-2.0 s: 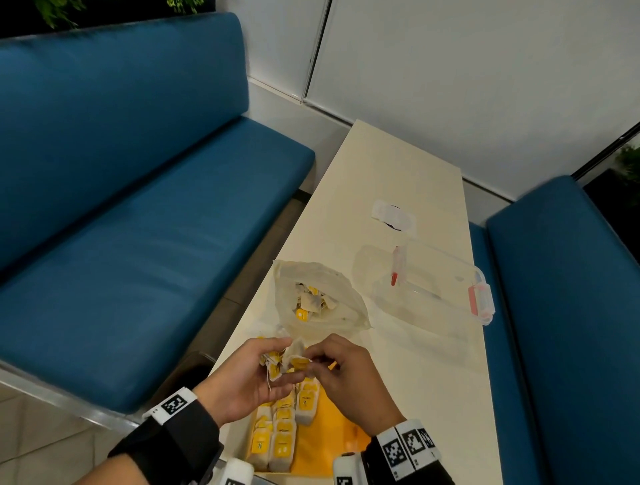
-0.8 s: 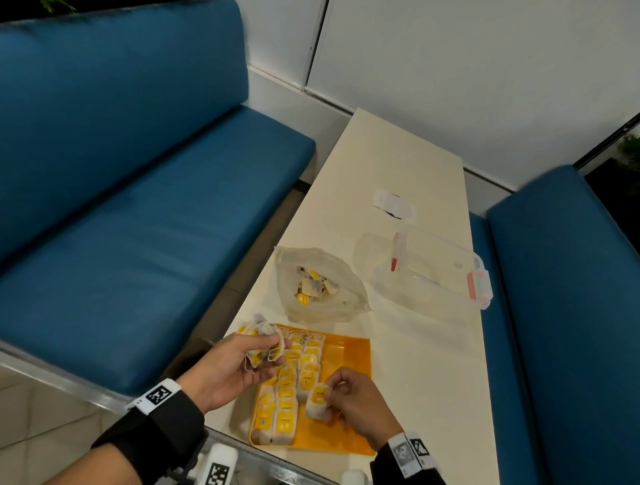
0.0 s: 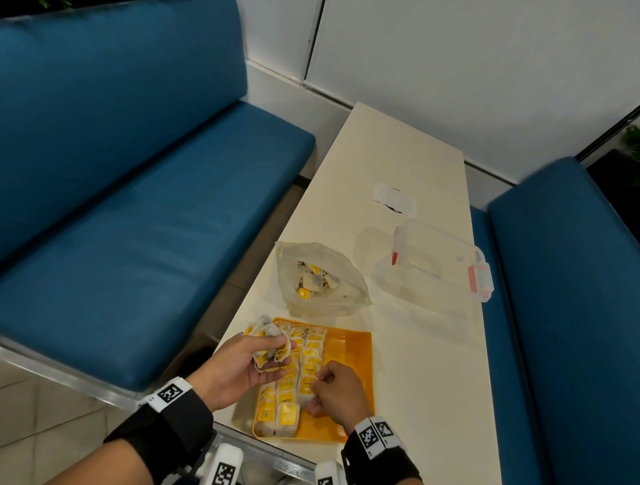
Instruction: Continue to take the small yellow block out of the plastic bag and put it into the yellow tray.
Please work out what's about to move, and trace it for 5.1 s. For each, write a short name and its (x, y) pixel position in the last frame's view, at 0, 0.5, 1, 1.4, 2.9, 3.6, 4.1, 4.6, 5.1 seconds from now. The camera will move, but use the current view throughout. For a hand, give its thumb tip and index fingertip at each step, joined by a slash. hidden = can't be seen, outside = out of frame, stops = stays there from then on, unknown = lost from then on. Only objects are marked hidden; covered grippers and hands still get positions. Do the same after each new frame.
bunch of yellow-and-white packets: (269, 343) (276, 340) (287, 329) (276, 318) (267, 349) (267, 350) (269, 330) (291, 318) (288, 317)
small yellow-and-white packet: hidden hidden (316, 333) (332, 344) (316, 402) (306, 402) stops
left hand: (286, 339)/(293, 339) (293, 335)/(297, 334) (307, 325)/(312, 319) (298, 325)/(302, 319) (284, 361)/(285, 356) (284, 362)/(283, 360) (286, 319)/(296, 325) (298, 295)/(317, 301) (298, 297)/(314, 304)
right hand: (313, 385)/(316, 381) (316, 356)/(321, 344) (322, 338)/(326, 339) (341, 339)/(336, 340) (318, 399)/(322, 398) (311, 413)/(315, 396) (313, 369)/(321, 362) (300, 337)/(305, 330) (309, 336)/(314, 328)

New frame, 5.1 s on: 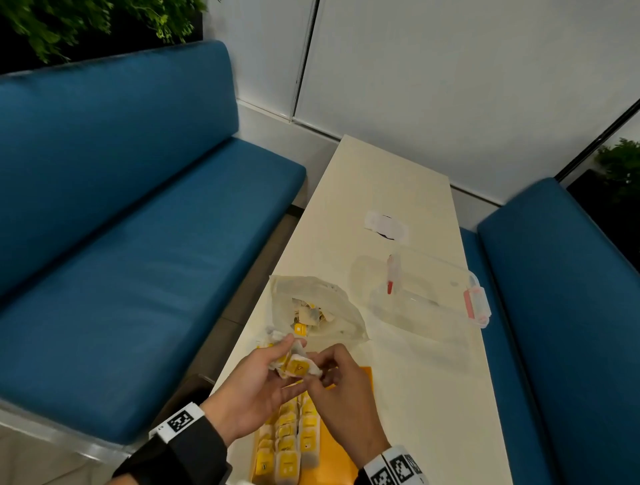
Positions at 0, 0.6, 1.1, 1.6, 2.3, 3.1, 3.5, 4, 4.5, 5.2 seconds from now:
bunch of yellow-and-white packets: (285, 357) (286, 358) (288, 356) (259, 386) (260, 395) (265, 382) (286, 372) (300, 382) (295, 375) (286, 352)
small yellow-and-white packet: (298, 366) (320, 357) (331, 366) (329, 433) (311, 456) (310, 438) stops
left hand: (294, 336)/(310, 341) (312, 365)/(314, 360) (310, 362)/(312, 359) (271, 398)/(276, 393) (258, 409)/(272, 403) (263, 394)/(278, 387) (302, 391)/(299, 388) (322, 377)/(330, 364) (300, 359)/(314, 349) (313, 358)/(314, 354)
right hand: (307, 377)/(311, 368) (319, 374)/(317, 363) (333, 373)/(339, 371) (332, 432)/(340, 427) (314, 456)/(319, 449) (317, 436)/(317, 430) (317, 383)/(316, 372) (317, 379)/(315, 358) (335, 382)/(327, 363) (333, 363)/(337, 361)

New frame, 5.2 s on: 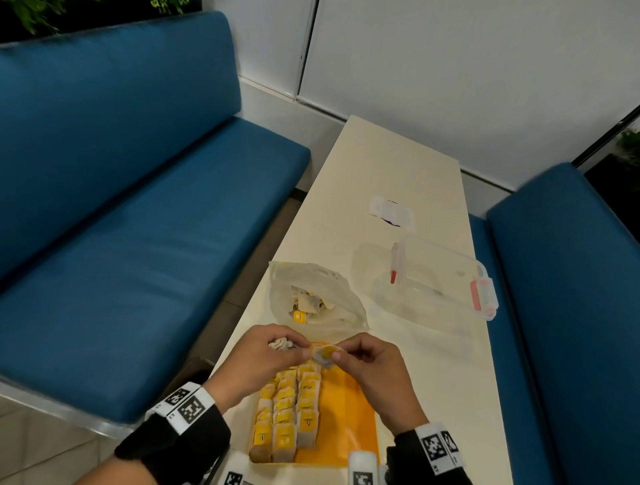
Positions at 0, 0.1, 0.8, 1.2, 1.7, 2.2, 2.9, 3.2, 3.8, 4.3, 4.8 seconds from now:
bunch of yellow-and-white packets: (282, 344) (268, 341) (255, 361) (254, 362) (254, 363) (253, 364) (254, 364) (253, 363) (281, 370) (278, 352) (259, 357)
small yellow-and-white packet: (323, 354) (328, 362) (311, 438) (309, 439) (309, 440) (308, 435) (309, 426) (309, 421) (305, 431) stops
small yellow-and-white packet: hidden hidden hidden hidden hidden hidden hidden hidden (293, 369) (305, 353) (317, 396)
left hand: (311, 351)/(311, 346) (298, 346)/(298, 342) (274, 383)/(270, 359) (273, 381)/(268, 361) (273, 381)/(268, 361) (272, 382)/(267, 362) (273, 382)/(268, 361) (278, 384)/(270, 361) (292, 347)/(305, 354) (304, 361)/(311, 346) (286, 366)/(284, 356)
right hand: (331, 355)/(335, 354) (333, 363)/(338, 361) (314, 435)/(317, 432) (312, 432)/(314, 433) (308, 456)/(321, 427) (306, 437)/(318, 413) (308, 416)/(313, 407) (302, 416)/(312, 401) (300, 376)/(287, 358) (318, 350)/(313, 349) (322, 388)/(325, 389)

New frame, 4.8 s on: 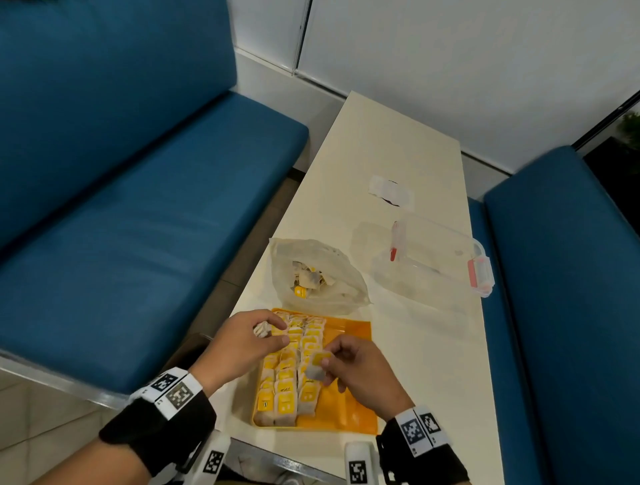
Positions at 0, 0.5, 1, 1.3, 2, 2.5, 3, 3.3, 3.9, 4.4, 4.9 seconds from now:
bunch of yellow-and-white packets: (262, 329) (258, 346) (257, 346) (258, 347) (258, 347) (257, 340) (281, 340) (286, 338) (284, 328) (286, 329) (261, 345)
small yellow-and-white packet: (319, 365) (308, 405) (306, 408) (303, 406) (305, 402) (304, 401) (306, 403) (306, 403) (306, 403) (306, 403) hidden
small yellow-and-white packet: hidden hidden hidden hidden hidden hidden (286, 338) (292, 336) (313, 329) (314, 333) (306, 410)
left hand: (289, 337)/(286, 328) (276, 362)/(280, 344) (279, 360)/(282, 343) (277, 361)/(281, 343) (276, 362)/(281, 345) (284, 345)/(284, 337) (287, 314)/(307, 329) (296, 314)/(314, 331) (314, 337)/(311, 330) (313, 337)/(312, 332) (283, 355)/(283, 348)
right hand: (323, 358)/(326, 359) (309, 403)/(311, 400) (304, 427)/(319, 410) (308, 418)/(314, 412) (309, 407)/(314, 404) (308, 406)/(309, 406) (300, 353)/(299, 341) (300, 352)/(295, 348) (319, 333)/(316, 316) (317, 338)/(330, 340) (310, 409)/(315, 402)

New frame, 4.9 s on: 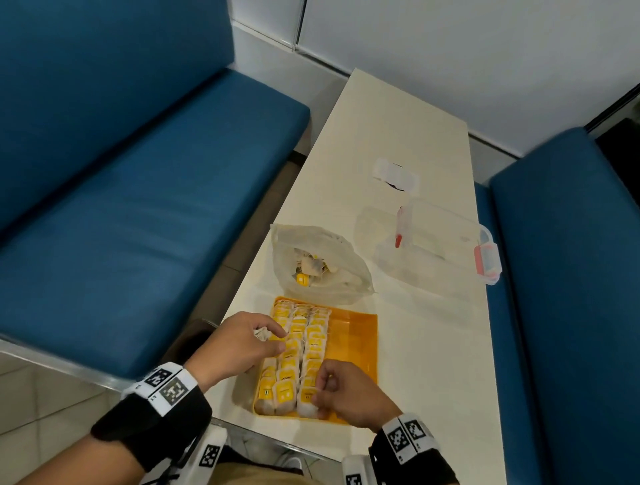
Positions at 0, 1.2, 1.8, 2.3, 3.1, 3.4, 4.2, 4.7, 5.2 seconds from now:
bunch of yellow-and-white packets: (263, 334) hidden (294, 321) hidden hidden hidden hidden hidden hidden
small yellow-and-white packet: (309, 399) (307, 396) (297, 407) stops
small yellow-and-white packet: hidden hidden (303, 325) (321, 312) (332, 331) (322, 326) stops
small yellow-and-white packet: hidden hidden hidden (292, 314) (250, 325) (243, 329) (240, 318) (278, 316) (318, 313)
left hand: (285, 345)/(286, 337) (286, 316)/(290, 325) (301, 288)/(329, 313) (322, 326)/(319, 315) (266, 328)/(268, 297) (261, 332)/(261, 298) (271, 308)/(257, 284) (294, 277)/(323, 303) (315, 318)/(319, 316)
right hand: (312, 397)/(318, 391) (301, 384)/(320, 363) (304, 332)/(292, 317) (324, 314)/(327, 306) (342, 319)/(339, 323) (325, 317)/(327, 319) (322, 319)/(332, 320) (295, 332)/(291, 325) (321, 319)/(324, 313)

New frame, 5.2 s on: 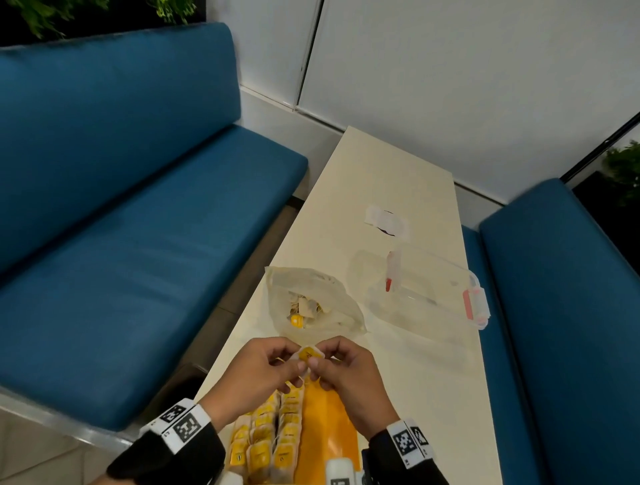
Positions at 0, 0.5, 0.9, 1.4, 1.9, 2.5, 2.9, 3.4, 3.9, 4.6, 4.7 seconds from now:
translucent plastic bag: (314, 305) (314, 305) (314, 305) (314, 305) (314, 305) (314, 305) (317, 301) (323, 291) (319, 300) (312, 301) (313, 301)
small yellow-and-white packet: (308, 356) (326, 370) (317, 387) (317, 373) stops
left hand: (306, 362)/(309, 360) (264, 345)/(262, 333) (257, 355)/(260, 346) (258, 356)/(262, 346) (259, 357)/(262, 345) (263, 358)/(262, 341) (302, 307)/(313, 301) (313, 299)/(333, 290) (325, 300)/(319, 302) stops
right hand: (311, 362)/(314, 357) (334, 367)/(334, 366) (332, 393)/(321, 385) (319, 370)/(311, 375) (318, 369)/(312, 374) (320, 387)/(312, 384) (342, 312)/(351, 303) (352, 278)/(354, 279) (352, 289)/(355, 291) stops

